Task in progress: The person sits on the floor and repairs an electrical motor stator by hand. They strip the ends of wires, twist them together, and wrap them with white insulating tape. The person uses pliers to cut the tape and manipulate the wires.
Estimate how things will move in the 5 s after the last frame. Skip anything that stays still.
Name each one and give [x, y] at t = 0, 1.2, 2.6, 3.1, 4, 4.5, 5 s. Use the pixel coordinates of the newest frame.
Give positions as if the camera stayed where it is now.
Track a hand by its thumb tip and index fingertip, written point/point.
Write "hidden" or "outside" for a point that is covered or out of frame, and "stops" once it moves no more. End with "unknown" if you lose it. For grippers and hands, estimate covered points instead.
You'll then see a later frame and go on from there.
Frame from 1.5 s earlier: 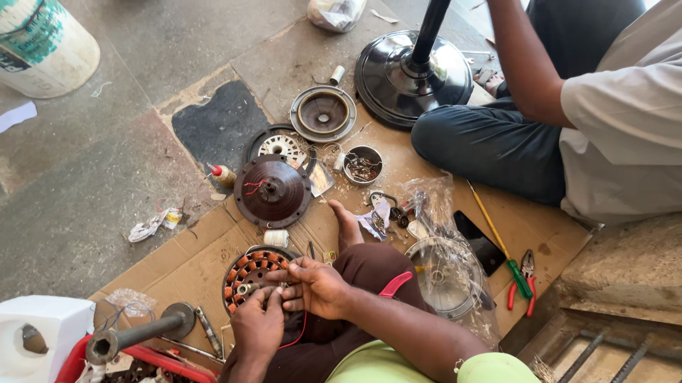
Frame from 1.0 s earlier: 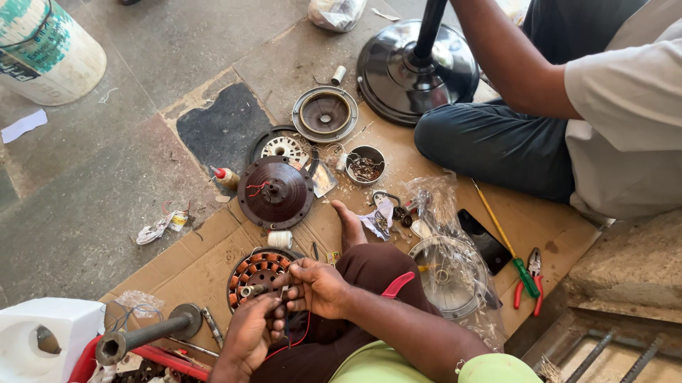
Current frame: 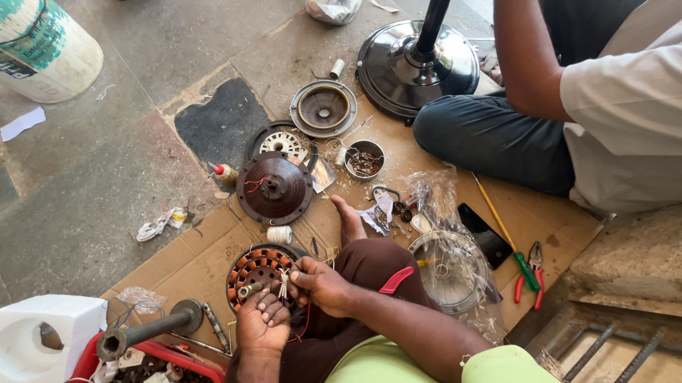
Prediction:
long red test wire: [305, 328] outside [302, 321] [306, 322] [310, 327] [309, 325] outside
right hand: [291, 272]/[292, 275] [299, 270]/[298, 265] [301, 294]/[305, 293] [303, 293]/[304, 293] [298, 266]/[293, 266] [299, 269]/[296, 268] [313, 283]/[304, 283]

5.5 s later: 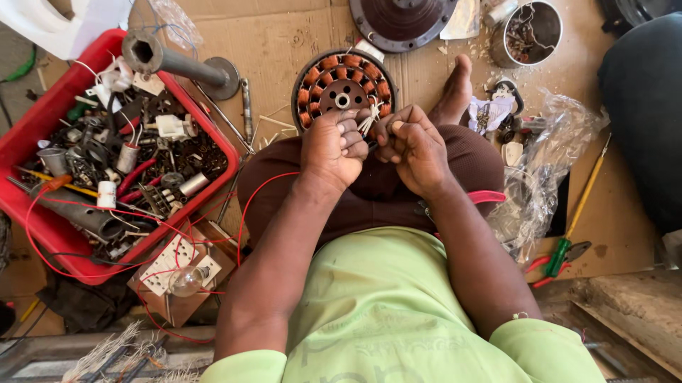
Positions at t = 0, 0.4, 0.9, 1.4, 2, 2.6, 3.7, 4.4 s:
copper-coil motor stator with lead wires: [343, 96] [351, 102] [353, 100] [355, 110] [352, 110] [358, 102] [354, 103] [363, 104]
long red test wire: [256, 191] [258, 201] [261, 197] [259, 212] [263, 209] [271, 198] [263, 203] [266, 205]
left hand: [351, 110]/[364, 110] [359, 119]/[369, 119] [357, 109]/[372, 115] [367, 124]/[365, 124] [384, 140]/[387, 133] [379, 121]/[380, 114] [370, 131]/[367, 145] [367, 122]/[377, 127]
right hand: [399, 127]/[398, 126] [406, 132]/[405, 131] [410, 130]/[409, 129] [405, 136]/[401, 137] [394, 128]/[387, 117] [389, 111]/[378, 99] [407, 107]/[401, 110] [403, 118]/[403, 120]

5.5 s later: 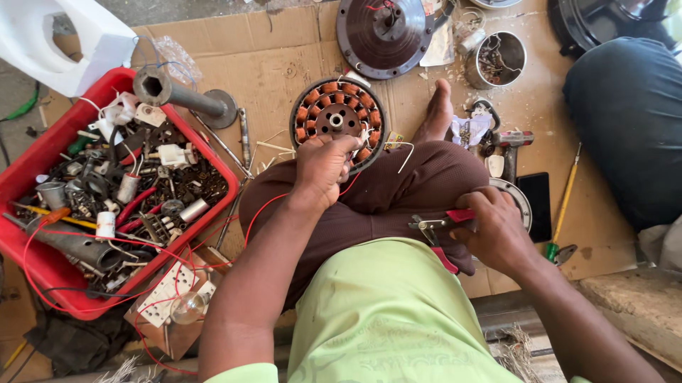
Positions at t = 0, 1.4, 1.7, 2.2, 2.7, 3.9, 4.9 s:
red-handled wire stripper: [440, 231] [449, 197] [390, 182] [373, 179] [381, 184] [433, 253] [433, 253]
thin white wire piece: hidden hidden hidden hidden hidden [302, 68] [271, 40]
long red test wire: [262, 209] [260, 213] [260, 213] [257, 208] [259, 214] [283, 183] [283, 183]
left hand: [357, 140]/[352, 143] [351, 142]/[351, 148] [348, 141]/[346, 148] [346, 143]/[346, 146] [342, 143]/[343, 145] [262, 40]/[265, 35] [274, 64]/[274, 46]
right hand: [456, 235]/[461, 205] [439, 213]/[444, 176] [386, 205]/[376, 195] [370, 186]/[358, 193] [363, 194]/[372, 202] [323, 83]/[318, 77] [278, 48]/[268, 44]

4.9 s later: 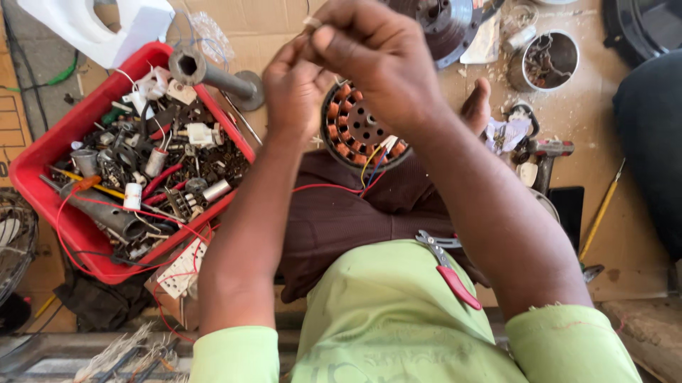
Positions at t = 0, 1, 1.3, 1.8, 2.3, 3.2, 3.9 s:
copper-coil motor stator with lead wires: [363, 123] [363, 123] [363, 123] [363, 123] [363, 123] [371, 109] [373, 110]
thin white wire piece: [314, 23] [347, 169] [356, 170] [352, 164] [348, 162] [389, 176] [384, 180]
left hand: [314, 47]/[316, 28] [367, 231]/[364, 182] [378, 202]/[380, 202] [387, 192]/[391, 200] [386, 184]/[390, 186] [386, 136]/[384, 125] [378, 139]/[377, 133]
right hand: [323, 35]/[313, 29] [366, 221]/[363, 216] [396, 208]/[391, 203] [397, 204]/[391, 191] [400, 191]/[396, 184] [407, 158]/[409, 155] [396, 149]/[400, 145]

